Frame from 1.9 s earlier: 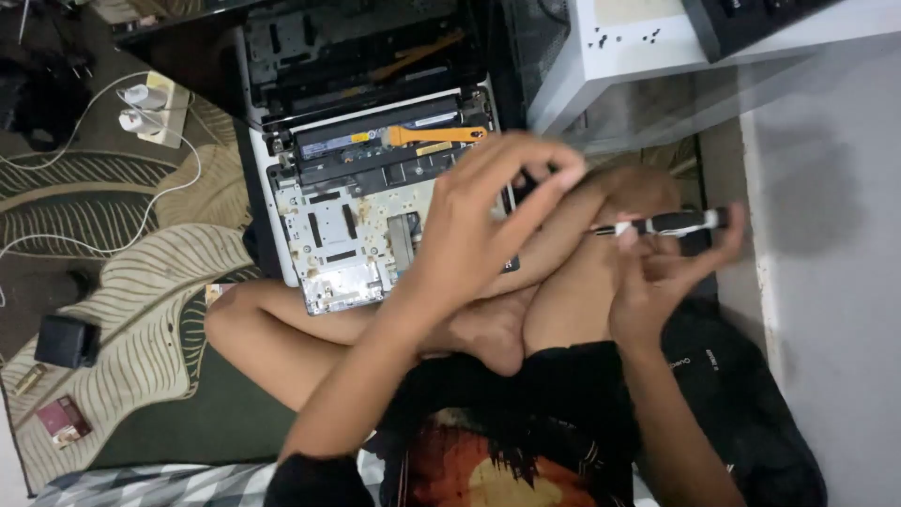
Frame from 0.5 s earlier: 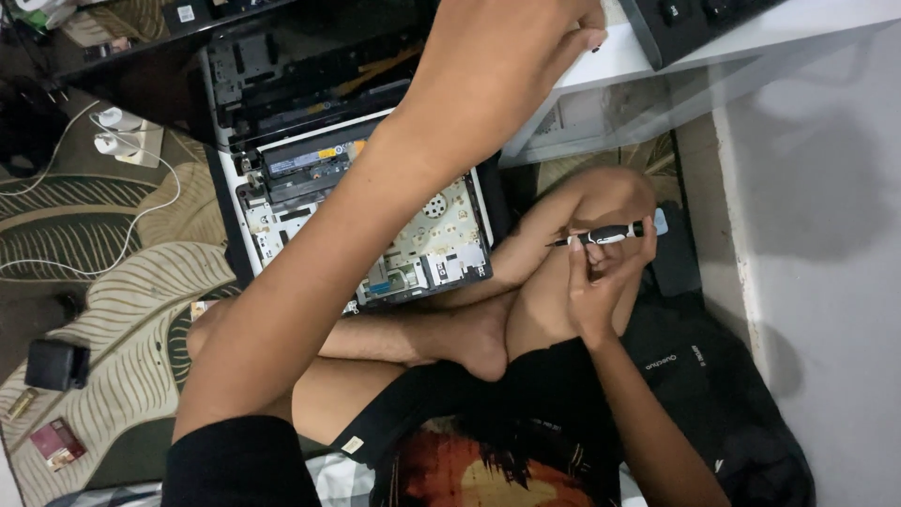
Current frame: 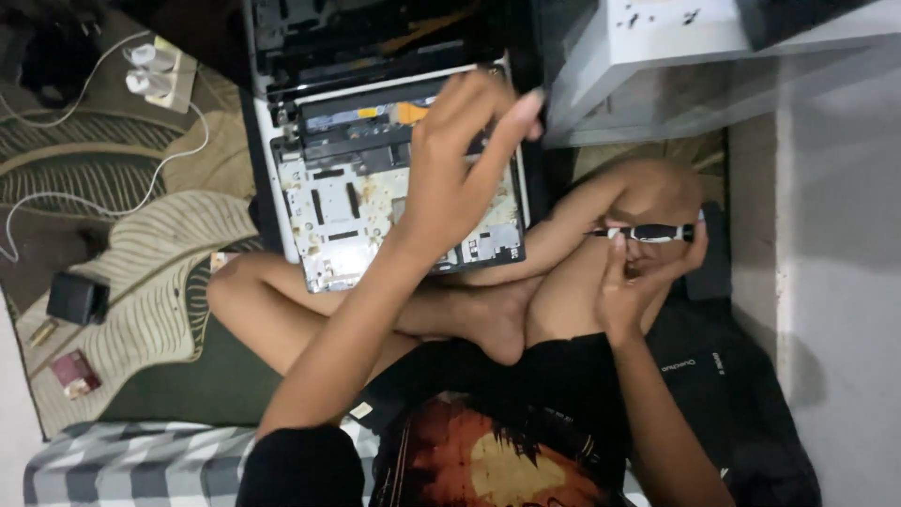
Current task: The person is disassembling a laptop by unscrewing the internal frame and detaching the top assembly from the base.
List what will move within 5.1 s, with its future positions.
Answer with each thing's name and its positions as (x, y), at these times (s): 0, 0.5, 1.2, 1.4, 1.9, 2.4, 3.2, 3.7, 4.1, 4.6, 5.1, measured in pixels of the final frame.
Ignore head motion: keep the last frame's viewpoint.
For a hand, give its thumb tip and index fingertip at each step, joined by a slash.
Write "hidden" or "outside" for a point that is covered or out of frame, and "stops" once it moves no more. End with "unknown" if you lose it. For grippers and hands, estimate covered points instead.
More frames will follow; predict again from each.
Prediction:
black and white precision screwdriver: (649, 234) (641, 234) (622, 211) (598, 200) (580, 195) (547, 197) (531, 198) (527, 203) (524, 200) (525, 197) (530, 193)
left hand: (538, 115)/(531, 137) (522, 219)/(503, 192) (511, 217)/(509, 204) (506, 218)/(514, 201) (509, 222)/(499, 210) (500, 221)/(496, 208) stops
right hand: (625, 234)/(701, 224) (613, 232)/(692, 229) (592, 211)/(686, 200) (570, 206)/(657, 192) (560, 204)/(627, 184) (539, 209)/(587, 180) (530, 216)/(547, 191) (533, 222)/(543, 189) (510, 220)/(536, 179) (522, 215)/(550, 177) (519, 213)/(545, 180)

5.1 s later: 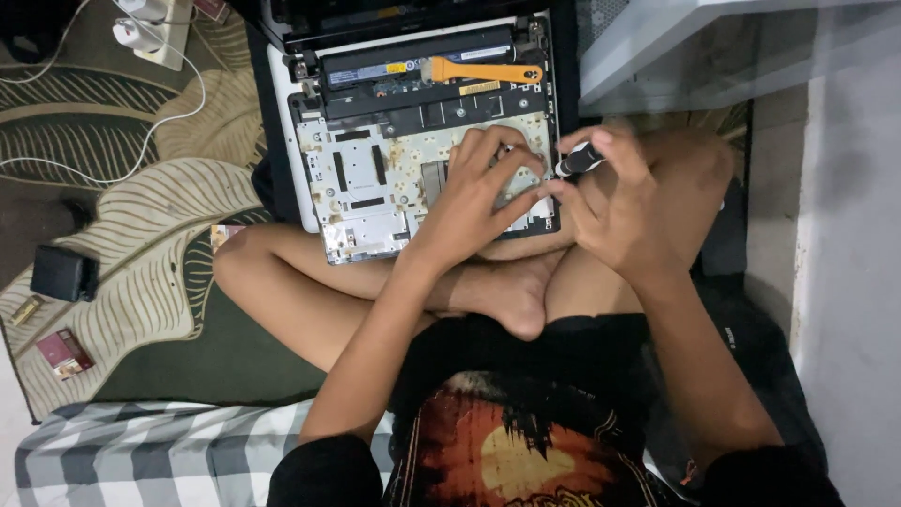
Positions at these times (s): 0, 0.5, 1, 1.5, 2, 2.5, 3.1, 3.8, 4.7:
black and white precision screwdriver: (580, 159) (582, 163) (582, 161) (583, 157) (585, 159) (586, 151) (591, 154) (628, 143) (732, 177)
left hand: (547, 191)/(541, 176) (547, 191)/(543, 174) (545, 191)/(541, 173) (544, 190)/(540, 175) (544, 190)/(541, 175) (544, 191)/(541, 174) (546, 192)/(543, 174) (544, 191)/(544, 175) (593, 212)/(598, 209)
right hand: (564, 182)/(600, 144) (567, 178)/(611, 138) (555, 182)/(582, 157) (558, 180)/(610, 128) (570, 184)/(610, 141) (565, 180)/(614, 130) (572, 178)/(617, 129) (608, 158)/(683, 114) (700, 189)/(840, 145)

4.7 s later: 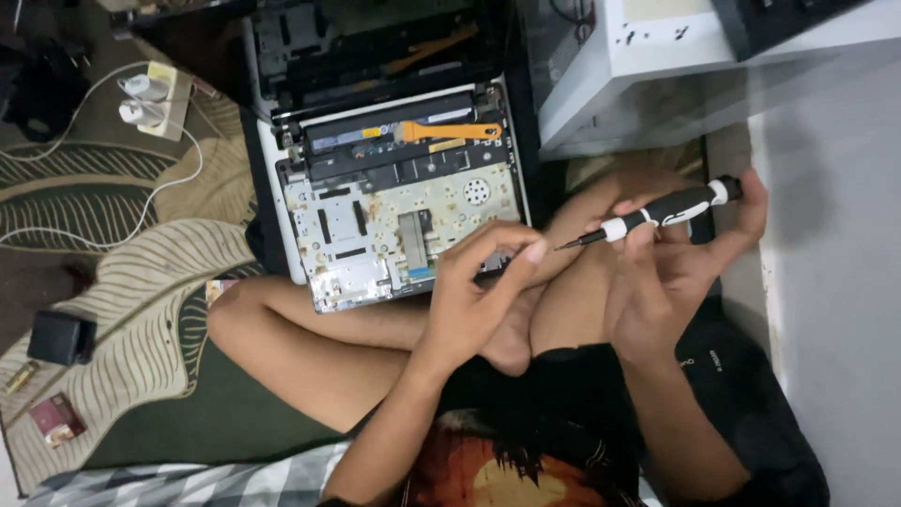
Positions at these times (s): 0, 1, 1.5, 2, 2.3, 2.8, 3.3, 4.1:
black and white precision screwdriver: (662, 213) (655, 240) (647, 232) (644, 233) (647, 232) (655, 231) (625, 267) (345, 237)
left hand: (540, 251)/(546, 248) (707, 56)/(698, 57) (712, 14)/(712, 18) (696, 6)/(700, 11) (695, 13)/(697, 18) (694, 41)/(654, 43) (298, 292)/(288, 286) (313, 295)/(286, 266)
right hand: (634, 225)/(746, 181) (638, 244)/(698, 224) (631, 239)/(689, 220) (630, 237)/(687, 217) (630, 237)/(688, 219) (636, 239)/(696, 220) (592, 262)/(666, 245) (337, 247)/(353, 202)

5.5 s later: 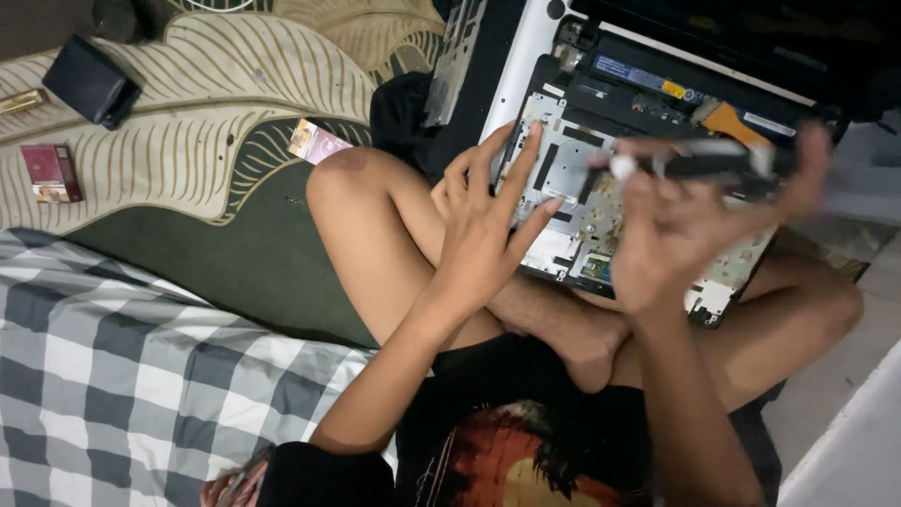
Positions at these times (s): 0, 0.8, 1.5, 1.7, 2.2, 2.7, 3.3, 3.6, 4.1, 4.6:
black and white precision screwdriver: (693, 165) (592, 91) (539, 109) (543, 106) (546, 97) (543, 96) (549, 88) (550, 86) (553, 85) (559, 80)
right hand: (635, 171)/(801, 146) (558, 104)/(643, 52) (536, 123)/(549, 87) (515, 126)/(554, 75) (530, 123)/(552, 61) (516, 118)/(537, 61) (528, 122)/(562, 46) (526, 120)/(558, 43) (526, 116)/(570, 37) (528, 113)/(573, 28)

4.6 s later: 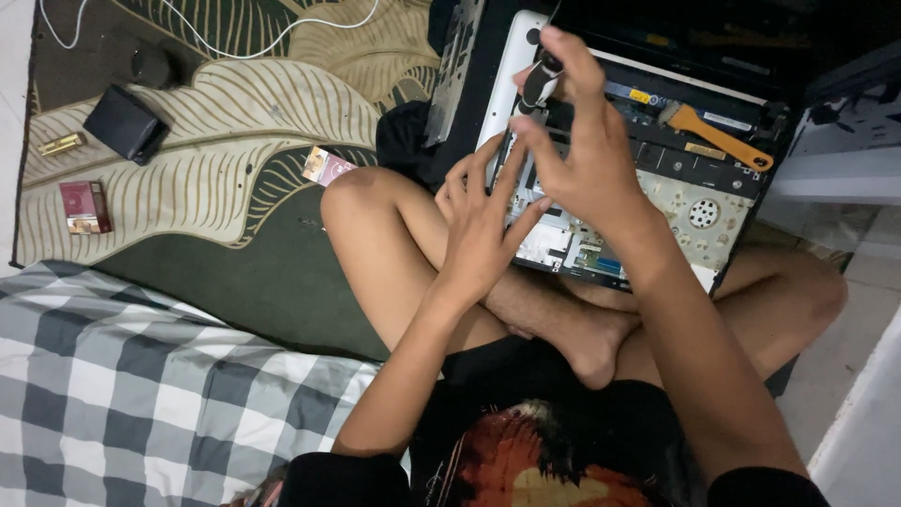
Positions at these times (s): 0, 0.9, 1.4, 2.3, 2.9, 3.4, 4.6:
black and white precision screwdriver: (539, 85) (543, 85) (546, 82) (748, 228) (878, 312) (875, 363) (794, 344)
left hand: (545, 201)/(525, 140) (544, 202)/(524, 140) (545, 201)/(524, 139) (587, 249)/(585, 225) (736, 306)/(735, 297) outside (677, 201)/(679, 199)
right hand: (516, 116)/(546, 40) (517, 118)/(553, 48) (517, 116)/(563, 39) (688, 231)/(857, 201) (820, 308)/outside (836, 351)/outside (778, 331)/(820, 309)

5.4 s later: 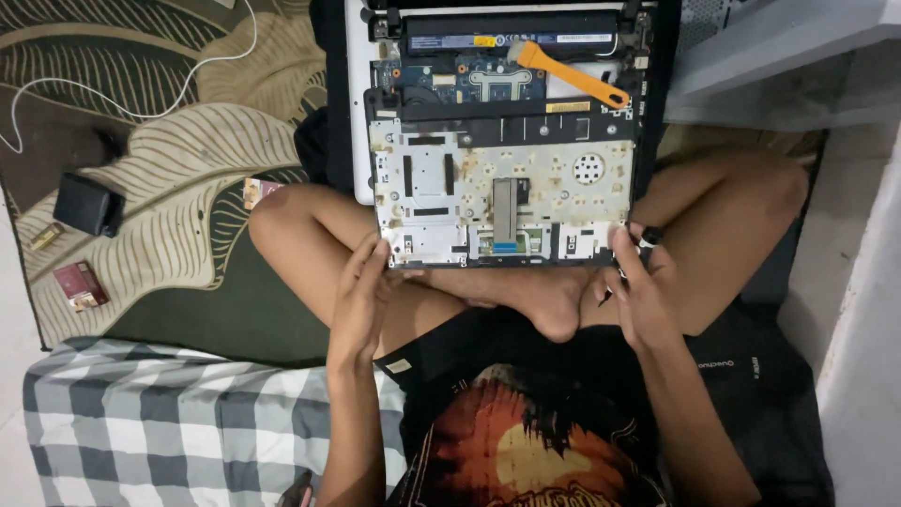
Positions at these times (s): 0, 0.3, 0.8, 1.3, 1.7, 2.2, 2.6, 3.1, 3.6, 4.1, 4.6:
black and white precision screwdriver: (641, 249) (640, 253) (644, 247) (644, 254) (645, 255) (669, 248) (676, 251) (683, 255) (696, 241) (693, 241) hidden
laptop top assembly with metal keyboard plate: (503, 186) (502, 197) (509, 205) (512, 215) (512, 225) (511, 221) (510, 235) (504, 241) (525, 241) (521, 235) (516, 229)
left hand: (383, 232)/(401, 223) (389, 223)/(412, 216) (386, 236)/(415, 219) (381, 235)/(412, 223) (386, 249)/(414, 234) (377, 251)/(397, 224) (370, 255)/(385, 226) (365, 259)/(376, 225) (373, 267)/(387, 232) (365, 244)/(405, 235) (356, 240)/(397, 239)
right hand: (619, 231)/(613, 233) (605, 240)/(604, 232) (621, 241)/(612, 244) (629, 240)/(614, 247) (636, 232)/(610, 225) (655, 226)/(616, 186) (659, 239)/(621, 224) (657, 246)/(629, 231) (679, 225)/(637, 192) (679, 209)/(623, 195) (687, 220)/(633, 193)

